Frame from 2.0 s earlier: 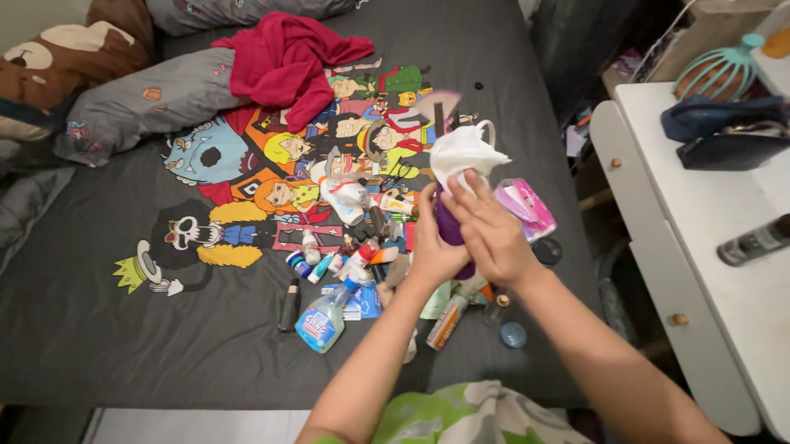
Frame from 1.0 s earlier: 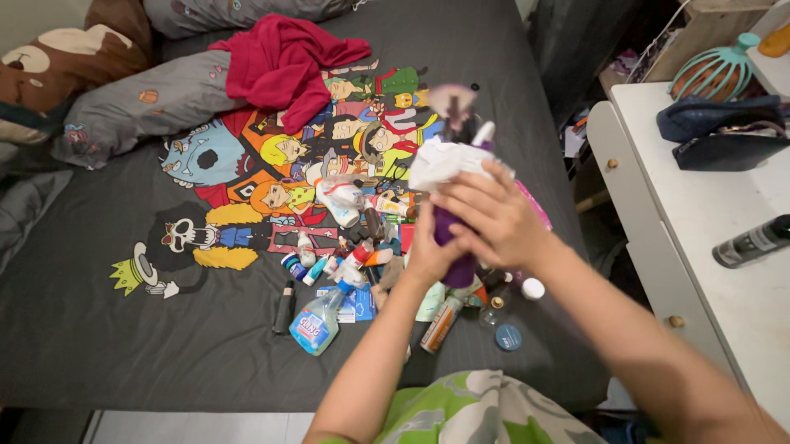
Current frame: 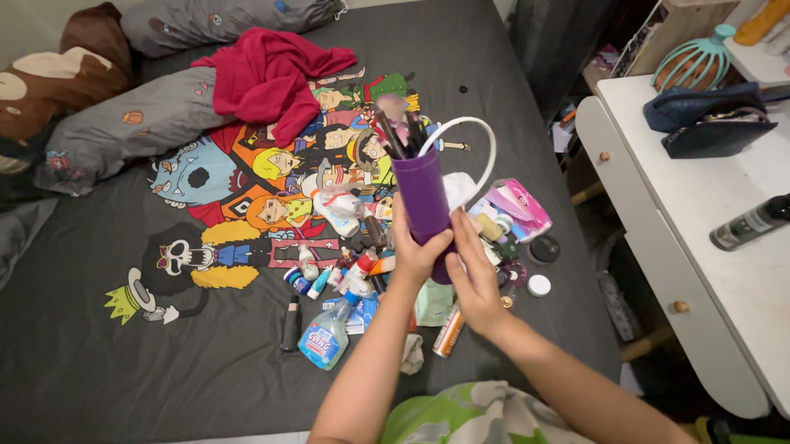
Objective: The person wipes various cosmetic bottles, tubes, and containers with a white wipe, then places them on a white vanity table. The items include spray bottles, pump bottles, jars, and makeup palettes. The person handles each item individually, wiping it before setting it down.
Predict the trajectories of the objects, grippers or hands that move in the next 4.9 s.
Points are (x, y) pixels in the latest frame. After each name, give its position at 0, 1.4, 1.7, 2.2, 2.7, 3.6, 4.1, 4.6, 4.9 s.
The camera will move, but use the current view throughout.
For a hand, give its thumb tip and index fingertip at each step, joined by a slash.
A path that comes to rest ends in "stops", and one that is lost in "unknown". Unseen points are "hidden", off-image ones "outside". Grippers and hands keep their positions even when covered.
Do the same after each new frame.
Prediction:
purple makeup brush holder: (425, 203) (561, 222) (675, 244) (725, 257) (676, 227) (722, 133) outside outside outside
white wipe: (459, 191) (591, 213) (649, 165) (667, 203) (662, 179) (716, 177) outside outside outside
left hand: (450, 231)/(421, 188) (558, 229)/(539, 189) (631, 262)/(610, 206) (668, 273)/(655, 200) (640, 243)/(626, 189) (688, 160)/(639, 112) outside outside outside
right hand: (449, 258)/(456, 216) (600, 257)/(596, 224) (701, 241)/(675, 185) (701, 275)/(689, 224) (672, 247)/(652, 217) (755, 187)/(742, 185) outside outside outside

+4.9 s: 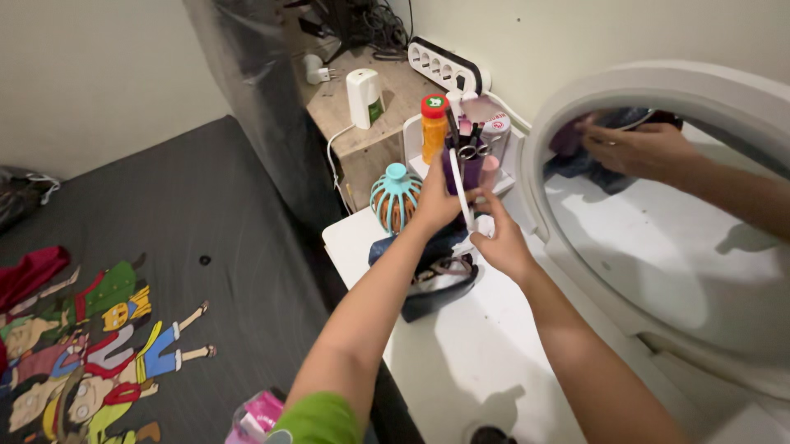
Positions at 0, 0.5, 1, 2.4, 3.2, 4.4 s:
purple makeup brush holder: (464, 173) (461, 153) (463, 151) (414, 226) stops
white wipe: (481, 229) (474, 217) (476, 209) outside outside outside
left hand: (481, 194)/(453, 151) (478, 173)/(442, 135) (459, 188)/(446, 171) outside outside outside
right hand: (477, 237)/(485, 187) (478, 222)/(492, 181) (470, 220)/(486, 175) (297, 431)/(305, 431) outside outside

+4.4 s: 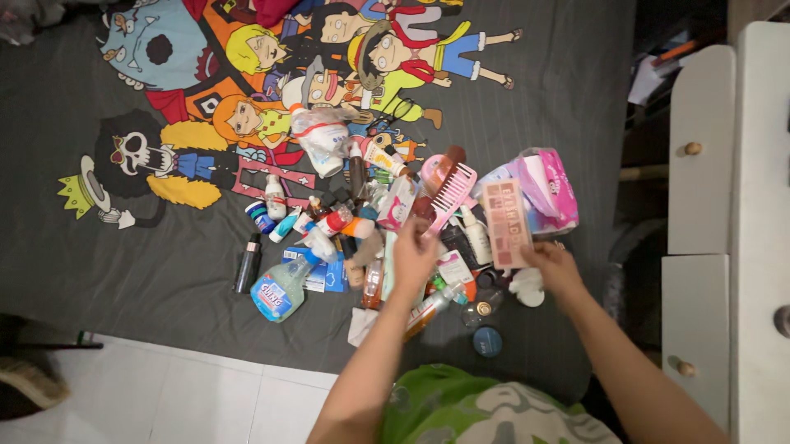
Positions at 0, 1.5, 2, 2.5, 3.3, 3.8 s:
white wipe: (527, 286) (648, 342) (659, 310) (637, 266) (617, 306) (664, 298)
pink eyeshadow palette: (506, 223) (594, 296) (616, 320) (591, 321) (565, 267) (556, 273)
left hand: (434, 236)/(427, 227) (516, 238)/(613, 252) (544, 255)/(637, 279) (524, 250)/(624, 289) (590, 281)/(583, 245) (572, 278)/(580, 256)
right hand: (524, 250)/(520, 254) (570, 416)/(590, 323) (607, 397)/(617, 305) (661, 342)/(654, 295) (650, 336)/(657, 306) (707, 271)/(695, 247)

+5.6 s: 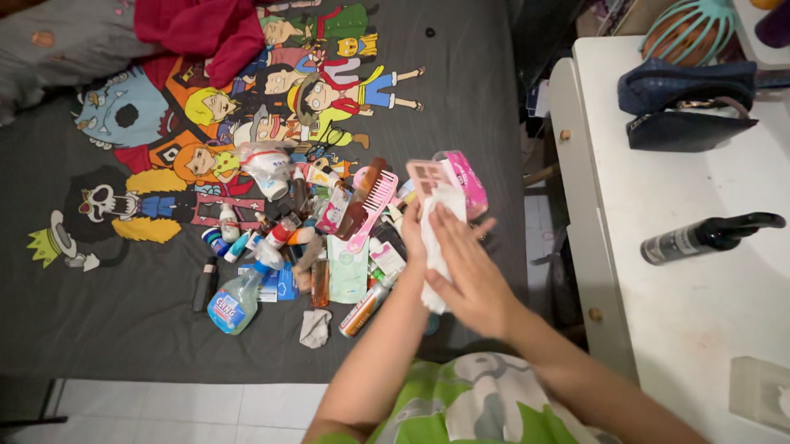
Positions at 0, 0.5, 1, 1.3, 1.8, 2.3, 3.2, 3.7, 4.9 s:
white wipe: (442, 228) (489, 233) (497, 185) (526, 163) (700, 261) (783, 298) (683, 281) (721, 269) hidden
pink eyeshadow palette: (434, 203) (446, 208) (480, 222) (513, 236) (565, 221) (666, 220) (779, 217) (774, 203) outside
black spray bottle: (701, 238) (701, 238) (701, 238) (701, 238) (713, 237) outside (787, 274) stops
left hand: (426, 193)/(457, 180) (430, 196)/(428, 181) (435, 192)/(478, 189) (475, 198)/(517, 212) (515, 203)/(541, 214) (587, 196)/(611, 217) (671, 243)/(664, 228) (637, 230)/(636, 219) (631, 228)/(629, 215)
right hand: (432, 267)/(440, 213) (495, 232)/(492, 211) (462, 246)/(474, 184) (526, 208)/(510, 175) (664, 245)/(723, 248) (755, 273)/outside (709, 254)/(695, 255) (709, 256)/(755, 256) (737, 191)/(771, 186)

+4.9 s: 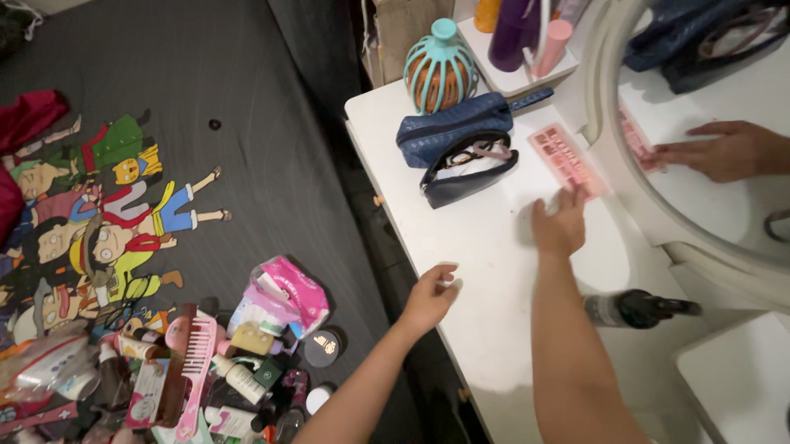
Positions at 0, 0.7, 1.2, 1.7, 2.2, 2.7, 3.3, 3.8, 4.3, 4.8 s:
white wipe: hidden (433, 291) (369, 338) (289, 397) (292, 382) outside outside outside outside outside
pink eyeshadow palette: (567, 162) (544, 159) stops
round powder jar with black lid: (322, 347) (322, 347) (322, 336) (259, 411) (254, 435) hidden hidden hidden outside outside
left hand: (459, 287)/(455, 270) (357, 357)/(351, 338) outside (242, 424)/(250, 404) (223, 413)/(266, 401) (179, 442)/(231, 395) outside/(202, 417) outside/(216, 408) (186, 430)/(219, 409) (202, 413)/(246, 423)
right hand: (537, 205)/(561, 190) (444, 278)/(436, 271) (320, 361)/(334, 312) (273, 434)/(268, 379) (286, 383)/(288, 355) outside outside outside outside/(181, 439) (242, 443)/(211, 418)

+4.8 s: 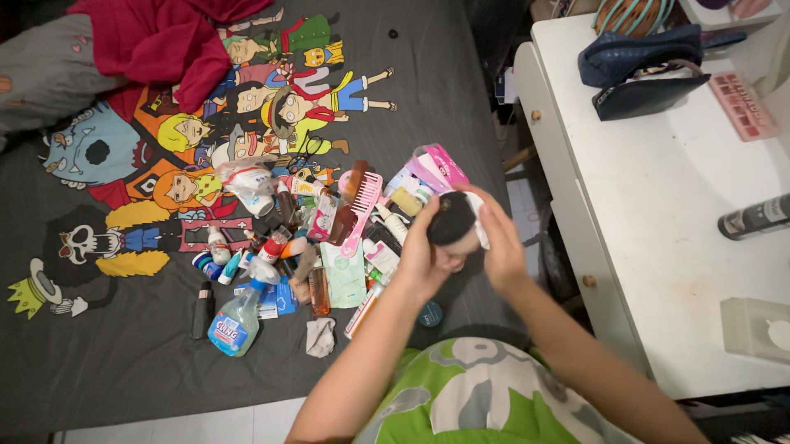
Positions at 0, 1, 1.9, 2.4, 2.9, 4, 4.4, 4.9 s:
white wipe: (478, 220) (547, 211) (673, 211) (689, 185) (615, 216) (449, 228) (480, 198) (453, 215)
round powder jar with black lid: (453, 222) (520, 242) (655, 188) (677, 169) (668, 159) stops
small green box: (418, 226) (418, 226) (418, 226) (418, 226) (418, 226) (420, 240) (430, 233) (442, 217)
left hand: (431, 198)/(459, 217) (507, 206)/(519, 233) (594, 213)/(573, 193) (552, 224)/(533, 205) (514, 259)/(497, 245) (390, 239)/(385, 230) (408, 216)/(438, 221) (424, 198)/(456, 203)
right hand: (487, 206)/(457, 189) (563, 218)/(540, 211) (628, 200)/(679, 184) (648, 175)/(700, 167) (604, 209)/(611, 204) (430, 241)/(431, 224) (478, 191)/(473, 178) (449, 262)/(438, 229)

